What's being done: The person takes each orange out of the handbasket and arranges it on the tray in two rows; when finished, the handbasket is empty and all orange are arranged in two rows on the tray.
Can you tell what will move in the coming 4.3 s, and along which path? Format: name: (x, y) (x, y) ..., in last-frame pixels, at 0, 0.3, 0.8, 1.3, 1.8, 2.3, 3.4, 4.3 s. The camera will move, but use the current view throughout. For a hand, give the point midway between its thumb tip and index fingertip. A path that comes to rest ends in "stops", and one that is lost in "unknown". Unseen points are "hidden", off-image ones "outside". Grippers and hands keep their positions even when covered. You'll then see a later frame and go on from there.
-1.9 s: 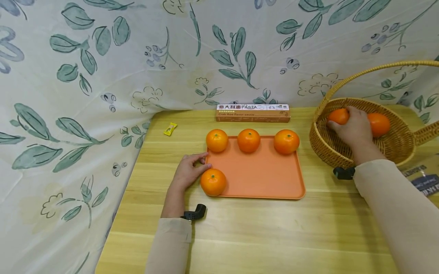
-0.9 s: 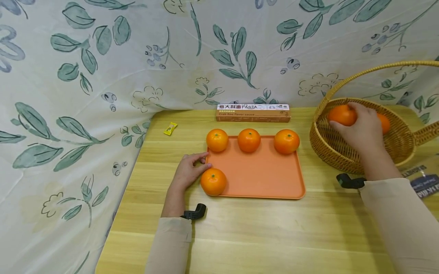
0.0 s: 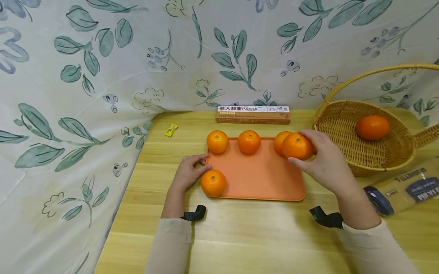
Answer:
orange: (298, 147) (281, 160) (256, 177) (251, 180) stops
right hand: (298, 146) (281, 160) (257, 176) (251, 180) (250, 182) (251, 180) (297, 173) (364, 136)

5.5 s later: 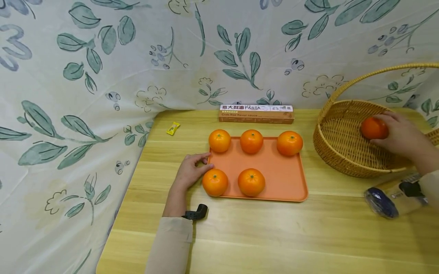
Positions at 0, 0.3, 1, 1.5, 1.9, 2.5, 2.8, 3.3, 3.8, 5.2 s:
orange: (377, 128) (376, 127) (376, 128) (383, 125) (388, 132) (377, 151) (361, 157) (327, 168) (300, 172) (294, 181)
right hand: (382, 128) (382, 127) (381, 125) (388, 122) (389, 129) (375, 149) (362, 154) (329, 169) (301, 171) (292, 185)

